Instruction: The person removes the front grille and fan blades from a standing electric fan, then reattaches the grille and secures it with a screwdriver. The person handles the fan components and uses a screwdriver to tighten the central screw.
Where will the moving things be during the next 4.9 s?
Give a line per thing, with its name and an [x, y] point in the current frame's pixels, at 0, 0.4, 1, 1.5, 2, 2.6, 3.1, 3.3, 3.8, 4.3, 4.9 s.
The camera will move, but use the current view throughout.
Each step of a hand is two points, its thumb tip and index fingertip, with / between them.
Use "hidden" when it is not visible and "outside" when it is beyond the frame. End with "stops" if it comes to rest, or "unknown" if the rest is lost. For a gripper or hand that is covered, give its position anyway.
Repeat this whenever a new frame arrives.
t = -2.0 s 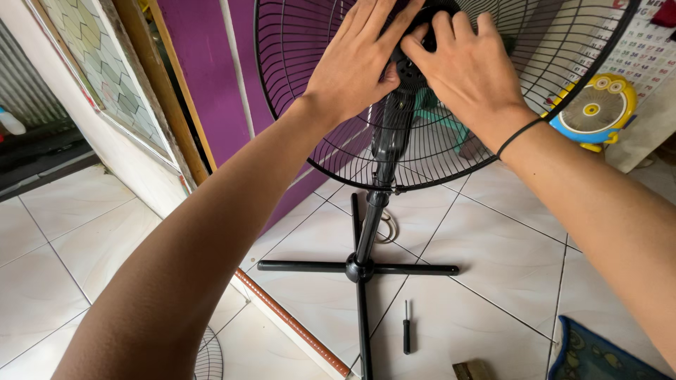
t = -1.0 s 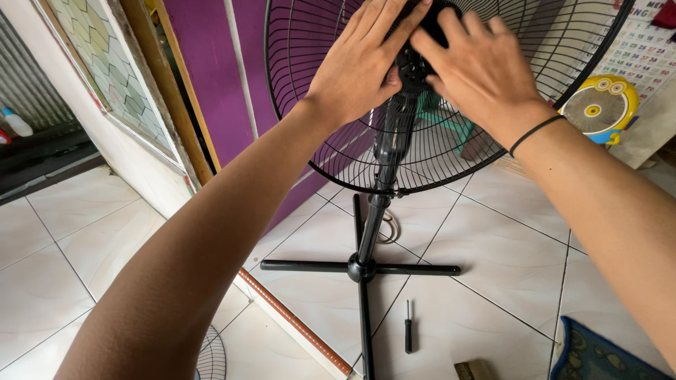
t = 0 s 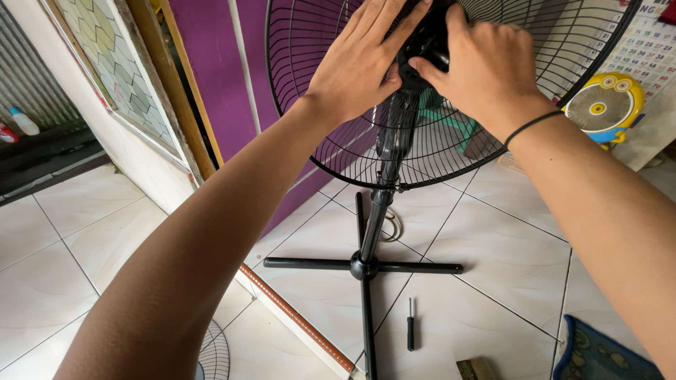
black plastic ring nut: [433, 44] [432, 44] [431, 46] [440, 57] [451, 61] [474, 69] [472, 101] [453, 127] [328, 198] [246, 221] [244, 212]
left hand: [393, 65]/outside [387, 65]/outside [390, 65]/outside [382, 74]/[416, 8] [374, 89]/[405, 29] [382, 101]/[407, 37] [369, 115]/[395, 51] [352, 135]/[367, 70] [291, 179]/[291, 126] [244, 208]/[234, 168] [243, 222]/[235, 193]
right hand: [420, 71]/[461, 32] [439, 73]/[428, 38] [435, 77]/[426, 34] [432, 80]/[444, 37] [444, 84]/[458, 34] [456, 87]/[484, 43] [459, 114]/[487, 72] [447, 136]/[467, 90] [354, 190]/[362, 154] [280, 224]/[281, 197] [266, 219]/[269, 195]

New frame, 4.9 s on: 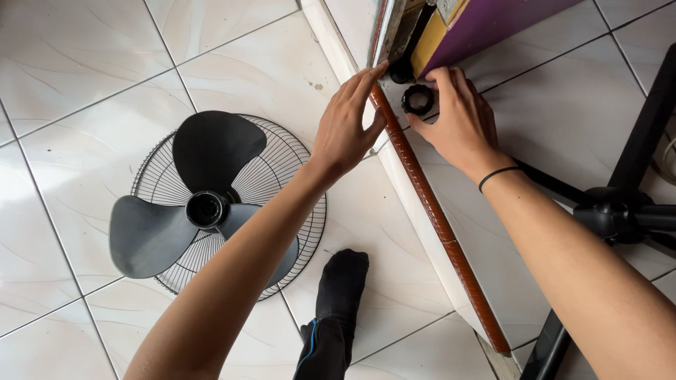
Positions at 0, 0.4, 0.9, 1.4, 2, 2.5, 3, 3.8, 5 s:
black plastic ring nut: [418, 100] [403, 112] [391, 181] stops
left hand: [379, 113]/[384, 63] [370, 121]/[374, 76] [364, 134]/[364, 92] [361, 136]/[364, 91] [507, 66]/outside unknown
right hand: [410, 116]/[429, 78] [407, 131]/[411, 124] [395, 147]/[395, 135] [413, 158]/[414, 144] [523, 158]/[530, 132] outside outside outside unknown

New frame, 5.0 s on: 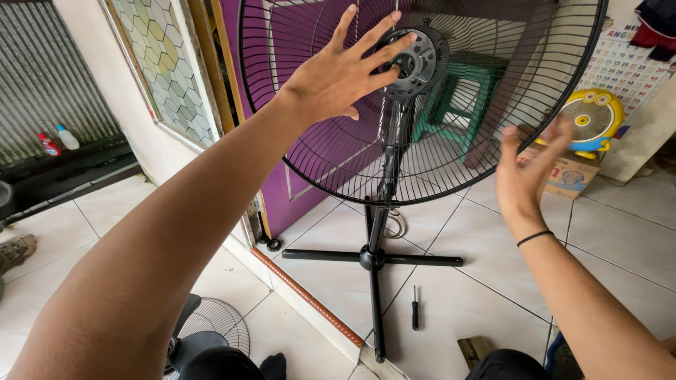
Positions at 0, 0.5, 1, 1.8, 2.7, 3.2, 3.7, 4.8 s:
black wire rear fan grille: [414, 61] [415, 76] [403, 97] [291, 152] [18, 375] outside outside outside
left hand: [353, 118]/[394, 68] [349, 141]/[405, 87] [329, 146]/[381, 105] [246, 195]/[275, 150] outside outside outside outside
right hand: [506, 128]/[558, 116] [420, 156]/[411, 94] [406, 169]/[400, 113] [331, 188]/[314, 142] outside/[35, 371] outside outside outside

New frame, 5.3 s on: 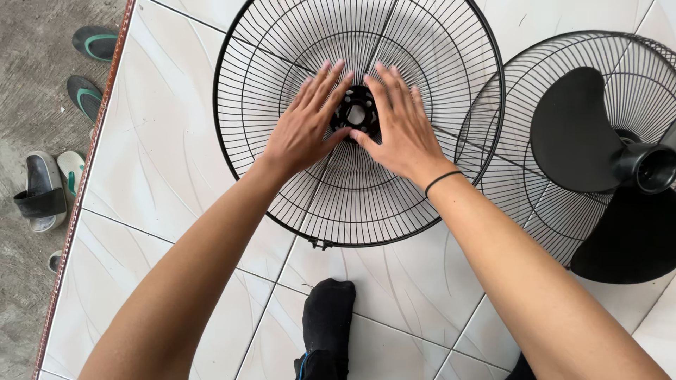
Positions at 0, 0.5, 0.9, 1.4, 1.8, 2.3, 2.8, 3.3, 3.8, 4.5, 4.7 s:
left hand: [356, 135]/[349, 72] [353, 129]/[344, 75] [423, 135]/[439, 75] outside outside outside outside outside outside outside outside
right hand: [351, 138]/[368, 77] [356, 133]/[385, 74] [420, 153]/[466, 89] outside outside outside outside unknown

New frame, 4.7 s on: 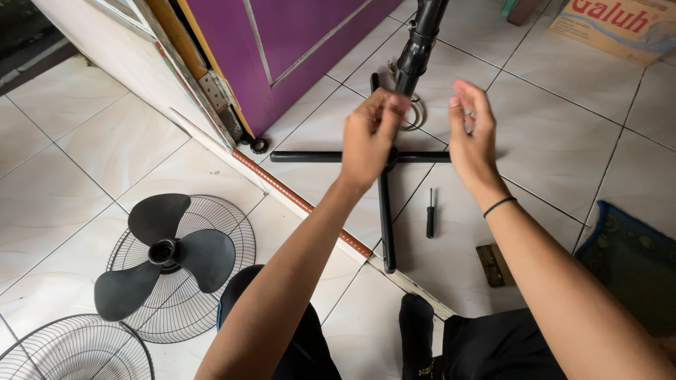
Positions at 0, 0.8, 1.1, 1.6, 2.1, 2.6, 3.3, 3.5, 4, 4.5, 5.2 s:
black-handled screwdriver: [430, 215] [433, 218] [433, 218] [452, 107] [489, 72] [491, 77] [473, 96] [479, 104] [488, 85] outside outside
black pedestal fan stand with motor: [412, 65] [412, 65] [412, 65] [412, 65] [417, 68] [415, 79] [399, 89] [400, 89] [399, 88] [396, 80] [385, 75]
left hand: [397, 100]/[401, 98] [370, 103]/[380, 127] [374, 104]/[375, 131] [392, 109]/[384, 86] [448, 37]/[427, 25] [438, 49]/[419, 49] [433, 37]/outside outside outside outside outside
right hand: [452, 99]/[455, 84] [428, 213]/[443, 210] [430, 213]/[438, 210] [448, 104]/[459, 103] [489, 65]/[497, 64] [486, 74]/[496, 71] [472, 89]/[480, 85] [476, 93]/[482, 90] [467, 92]/[477, 80] outside outside

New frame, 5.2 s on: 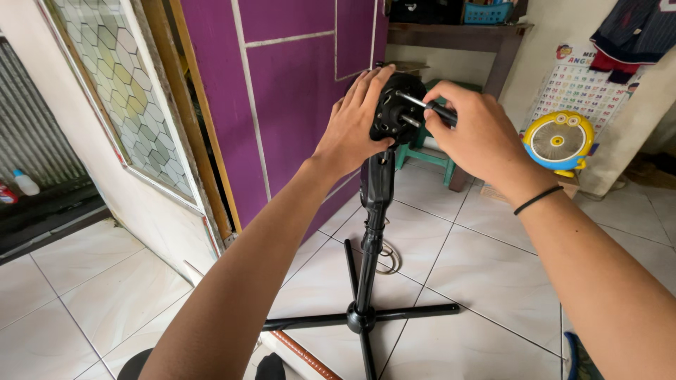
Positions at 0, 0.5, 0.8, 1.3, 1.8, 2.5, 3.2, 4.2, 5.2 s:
black-handled screwdriver: [428, 106] [428, 105] [429, 105] [427, 101] [428, 102] [425, 101] [423, 100] [421, 93] [428, 93]
left hand: [391, 146]/[389, 67] [392, 147]/[383, 74] [392, 146]/[381, 73] [390, 145]/[378, 71] [389, 147]/[378, 72] [388, 146]/[376, 72] [388, 145]/[375, 71] stops
right hand: [425, 116]/[428, 99] [426, 112]/[425, 98] [422, 109]/[417, 96] [422, 105]/[418, 90] [423, 108]/[421, 96] [423, 107]/[419, 93] [434, 88]/[430, 99] [436, 109]/[458, 98] [433, 87]/[442, 70]

